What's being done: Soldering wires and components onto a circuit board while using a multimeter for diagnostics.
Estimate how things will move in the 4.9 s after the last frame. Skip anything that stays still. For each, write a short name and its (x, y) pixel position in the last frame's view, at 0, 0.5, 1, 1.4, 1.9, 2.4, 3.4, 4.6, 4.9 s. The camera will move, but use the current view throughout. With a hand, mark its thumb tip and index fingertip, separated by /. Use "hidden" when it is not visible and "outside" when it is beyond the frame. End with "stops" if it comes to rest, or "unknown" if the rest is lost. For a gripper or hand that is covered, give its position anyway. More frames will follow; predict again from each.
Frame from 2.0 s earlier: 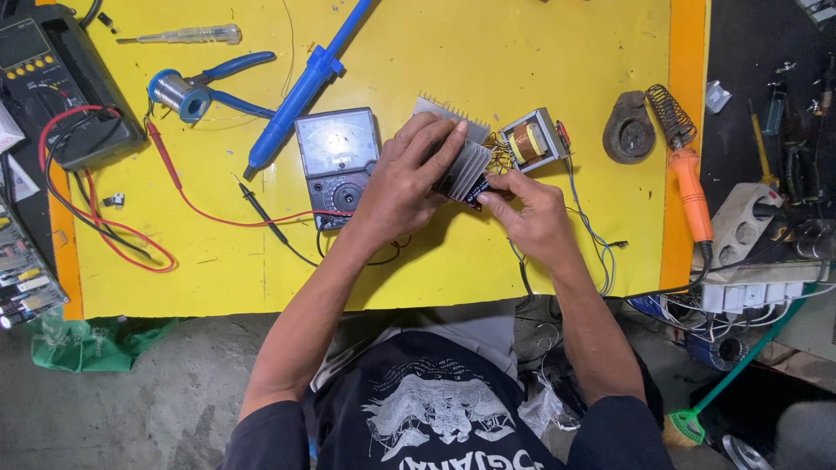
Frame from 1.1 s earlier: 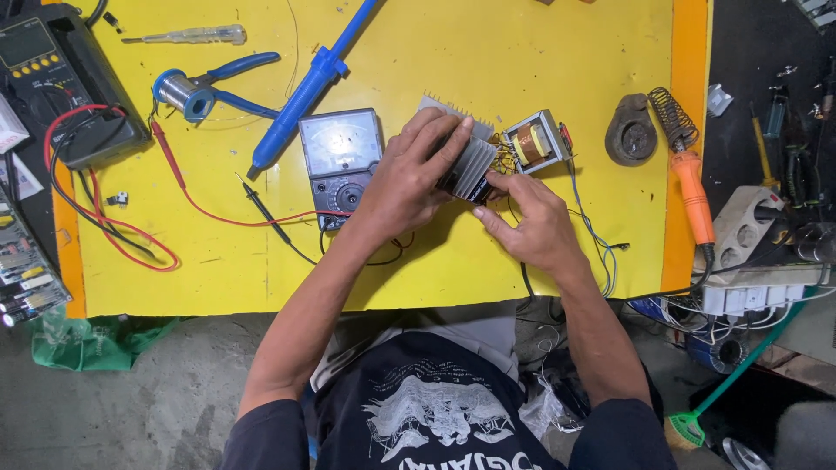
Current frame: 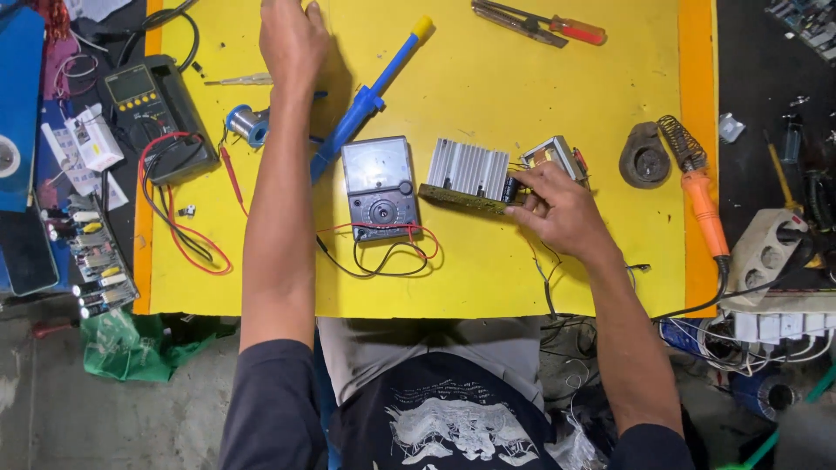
green circuit board with aluminium heat sink: (466, 180) (472, 185) (475, 181) (478, 194) stops
orange soldering iron: (701, 206) (701, 206) (701, 206) (701, 206) (701, 206) (701, 206) (701, 206) (592, 257) (589, 253)
left hand: (312, 4)/outside (331, 13)/(341, 15) (512, 210)/(503, 205) (508, 189)/(515, 184) (516, 181)/(512, 183) (517, 182)/(512, 186) (519, 174)/(518, 175) (514, 171)/(508, 171) (513, 166)/(505, 168)
right hand: (511, 213)/(513, 174) (518, 199)/(518, 168) (522, 191)/(517, 163) (521, 189)/(519, 161) (521, 184)/(516, 162) (522, 180)/(527, 157) (656, 217)/(652, 208) (595, 255)/(601, 241) (592, 250)/(594, 238)

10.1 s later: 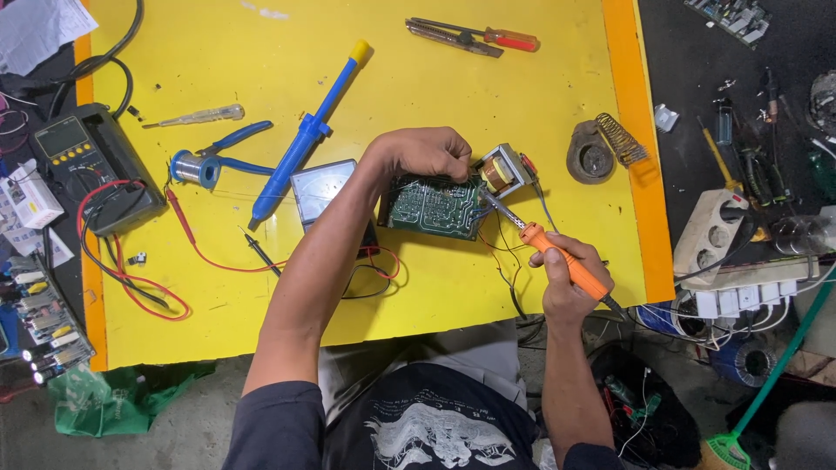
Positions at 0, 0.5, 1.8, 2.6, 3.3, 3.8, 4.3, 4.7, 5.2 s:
orange soldering iron: (553, 251) (546, 250) (540, 250) (540, 250) (616, 246) (688, 229) (649, 198) stops
left hand: (467, 179)/(456, 178) (464, 183)/(458, 180) (466, 184)/(456, 182) (467, 183)/(456, 182) (464, 183)/(454, 180) (463, 183)/(453, 181) (468, 187)/(458, 186) (471, 174)/(462, 180) (472, 161)/(472, 172)
right hand: (552, 250)/(553, 236) (545, 249)/(546, 236) (538, 249)/(539, 237) (538, 249)/(540, 236) (623, 245)/(621, 228) (696, 226)/(696, 219) (580, 211)/(593, 199) (445, 247)/(488, 178) (448, 253)/(484, 183)

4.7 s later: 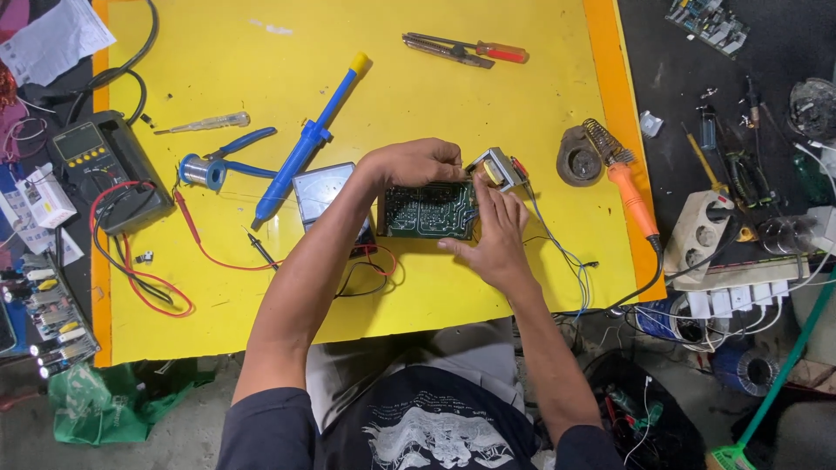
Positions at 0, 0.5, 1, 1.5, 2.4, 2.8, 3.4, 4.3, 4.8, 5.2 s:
orange soldering iron: (631, 195) (631, 195) (631, 195) (631, 195) (637, 241) (574, 247) (533, 250) stops
left hand: (462, 174)/(454, 181) (463, 161)/(463, 173) (323, 74)/(317, 31) (456, 185)/(458, 190) (451, 193)/(453, 192) (455, 197)/(457, 196) (454, 202)/(458, 201) (453, 207)/(456, 204) stops
right hand: (438, 244)/(479, 178) (441, 250)/(474, 183) (440, 248)/(468, 184) (444, 250)/(479, 182) (662, 262)/(662, 250) (572, 253)/(590, 246) (532, 251)/(540, 236) stops

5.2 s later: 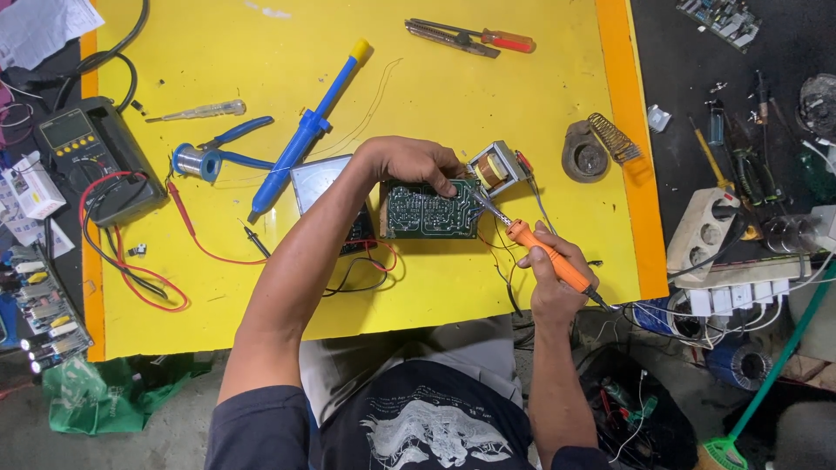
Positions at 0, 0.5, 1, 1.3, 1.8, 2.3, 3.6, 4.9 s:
orange soldering iron: (538, 247) (538, 247) (539, 248) (546, 248) (537, 247) (536, 247) (544, 250) (641, 193)
left hand: (458, 206)/(462, 201) (459, 206)/(461, 201) (459, 206)/(462, 200) (459, 204)/(461, 197) (456, 204)/(461, 196) (457, 207)/(462, 198) (457, 206)/(462, 197) (454, 190)/(457, 184)
right hand: (535, 246)/(542, 233) (535, 246)/(540, 232) (535, 247)/(540, 233) (543, 250)/(548, 238) (534, 250)/(540, 236) (533, 250)/(539, 237) (541, 250)/(545, 238) (544, 212)/(542, 207)

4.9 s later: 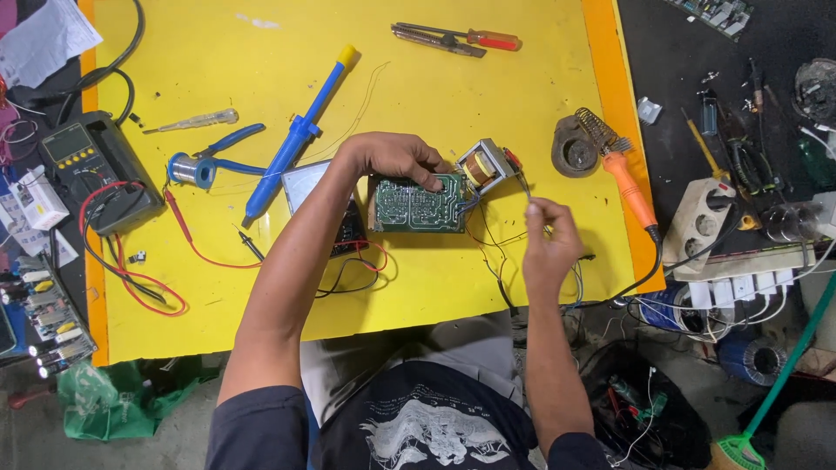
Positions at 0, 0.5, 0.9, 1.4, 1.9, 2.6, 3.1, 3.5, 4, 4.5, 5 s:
left hand: (442, 187)/(446, 181) (443, 196)/(452, 188) (440, 192)/(449, 179) (413, 250)/(390, 159) (405, 237)/(391, 153) (405, 230)/(394, 142) (405, 232)/(395, 148) (405, 232)/(397, 156) stops
right hand: (531, 205)/(529, 200) (458, 228)/(452, 217) (457, 224)/(464, 204) (456, 226)/(471, 198) (462, 223)/(470, 196) (462, 223)/(472, 195) (463, 224)/(473, 196) (461, 224)/(471, 197) (457, 226)/(451, 211) (458, 226)/(452, 213) (460, 271)/(454, 260)

